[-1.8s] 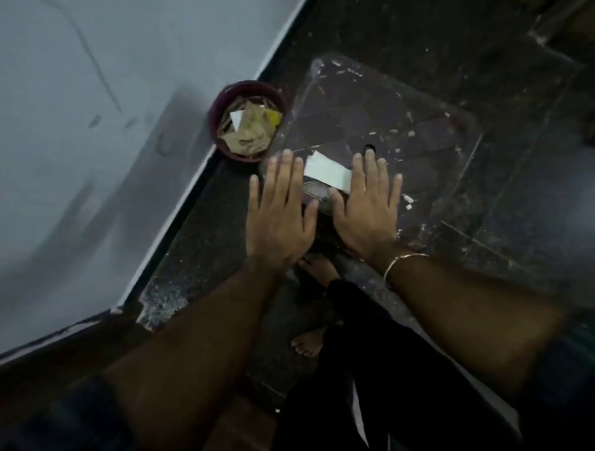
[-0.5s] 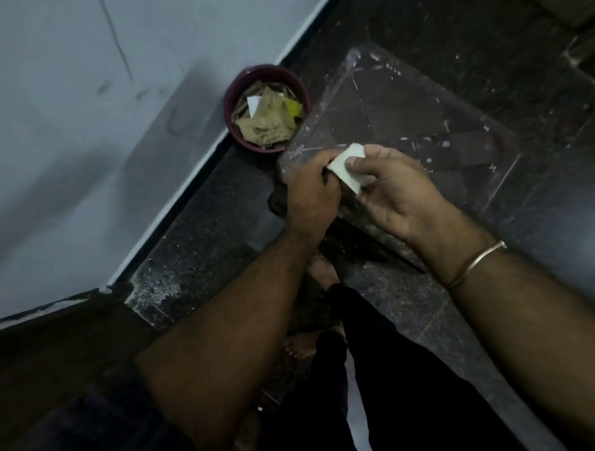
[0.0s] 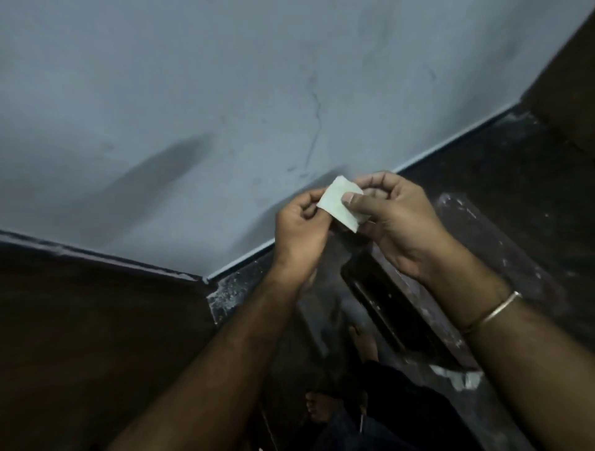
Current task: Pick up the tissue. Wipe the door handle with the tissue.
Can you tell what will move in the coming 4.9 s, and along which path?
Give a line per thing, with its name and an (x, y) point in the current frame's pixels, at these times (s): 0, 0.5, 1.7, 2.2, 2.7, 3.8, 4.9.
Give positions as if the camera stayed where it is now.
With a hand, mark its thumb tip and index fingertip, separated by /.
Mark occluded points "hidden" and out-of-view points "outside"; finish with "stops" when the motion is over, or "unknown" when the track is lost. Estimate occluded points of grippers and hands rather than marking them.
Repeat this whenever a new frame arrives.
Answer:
white tissue: (340, 201) outside hidden outside outside outside outside
left hand: (338, 202)/(340, 192) outside unknown
right hand: (343, 199)/(353, 186) outside unknown

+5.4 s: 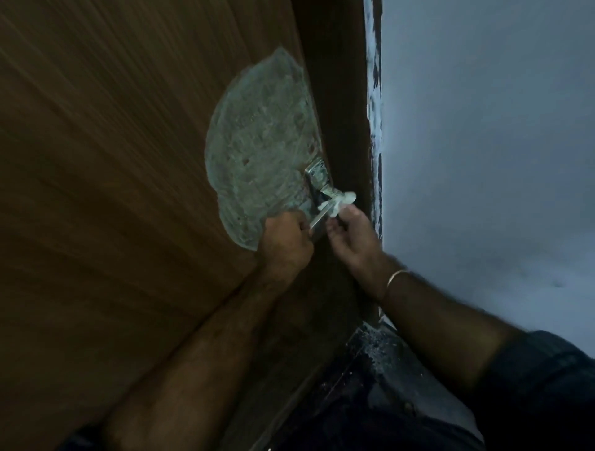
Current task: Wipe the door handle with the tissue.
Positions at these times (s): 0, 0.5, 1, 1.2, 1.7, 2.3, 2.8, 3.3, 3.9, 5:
white tissue: (338, 202) (345, 198) (322, 223) (320, 224) (323, 221) (325, 210) (320, 206) (325, 197) (320, 195) (335, 214)
right hand: (335, 212)/(328, 202) (338, 208)/(332, 197) (317, 231)/(320, 227) (314, 234)/(317, 229) (318, 232)/(317, 226) (331, 215)/(330, 209) (333, 219)/(324, 210) (339, 218)/(330, 205) (337, 223)/(322, 194) (334, 216)/(325, 209)

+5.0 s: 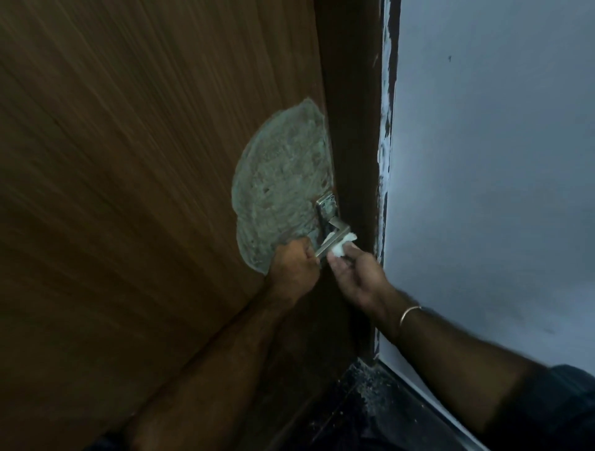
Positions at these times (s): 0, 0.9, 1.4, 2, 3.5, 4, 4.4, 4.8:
white tissue: (341, 245) (328, 258) (322, 264) (328, 255) (329, 236) (336, 270) (315, 256) (349, 244)
left hand: (313, 257)/(316, 260) (315, 254)/(312, 254) (315, 256)/(312, 250) (311, 253)/(315, 256) (306, 270)/(321, 269) (307, 265)/(314, 255) (309, 253)/(313, 244) (299, 252)/(307, 245)
right hand: (340, 247)/(332, 239) (324, 260)/(318, 253) (310, 275)/(312, 269) (324, 261)/(316, 253) (344, 244)/(332, 230) (338, 268)/(334, 263) (308, 267)/(301, 255) (352, 251)/(351, 246)

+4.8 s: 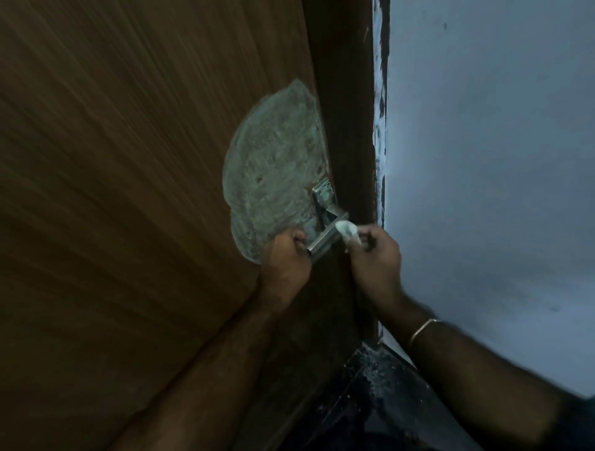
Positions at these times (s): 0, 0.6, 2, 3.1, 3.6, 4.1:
white tissue: (348, 232) (329, 202) (329, 187) (313, 184) (309, 189) (318, 178)
left hand: (296, 242)/(305, 234) (318, 241)/(317, 233) (310, 248)/(315, 235) stops
right hand: (351, 238)/(350, 233) (338, 209)/(334, 202) (337, 199)/(332, 190) (321, 197)/(315, 193) (324, 211)/(319, 203) (326, 193)/(319, 184)

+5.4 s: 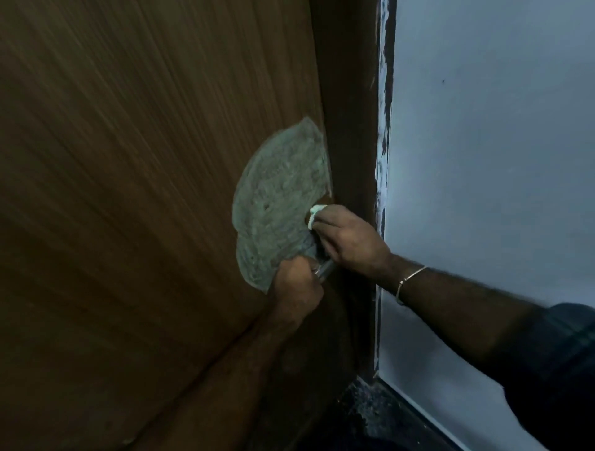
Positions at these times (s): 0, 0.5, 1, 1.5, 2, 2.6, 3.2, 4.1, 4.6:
white tissue: (315, 214) (313, 231) (327, 204) (340, 226) (340, 229) (321, 254) (320, 254) (335, 219) (319, 228)
left hand: (313, 281)/(314, 269) (314, 272)/(314, 263) stops
right hand: (320, 235)/(314, 226) (327, 255)/(331, 251) (333, 216)/(326, 209) (354, 229)/(332, 231) (356, 230)/(331, 234) (321, 264)/(322, 256) (322, 252)/(324, 249) (353, 224)/(335, 216) (327, 244)/(317, 238)

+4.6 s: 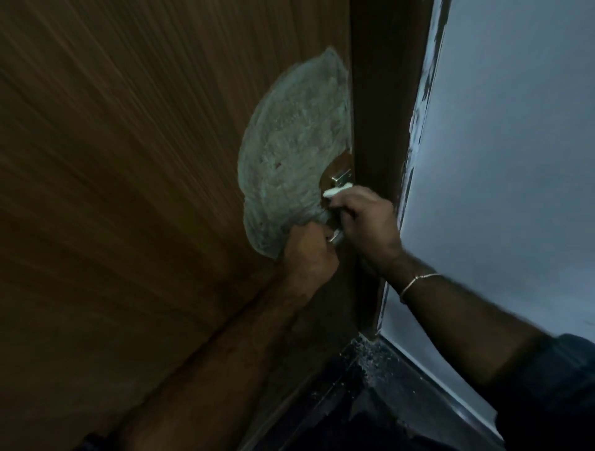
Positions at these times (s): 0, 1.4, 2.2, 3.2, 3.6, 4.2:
white tissue: (336, 191) (342, 170) (357, 191) (336, 221) (334, 213) (344, 237)
right hand: (344, 210)/(334, 203) (357, 184)/(346, 176) (362, 192)/(348, 211) (331, 228)/(328, 227) (331, 213)/(329, 217) (346, 232)/(346, 220)

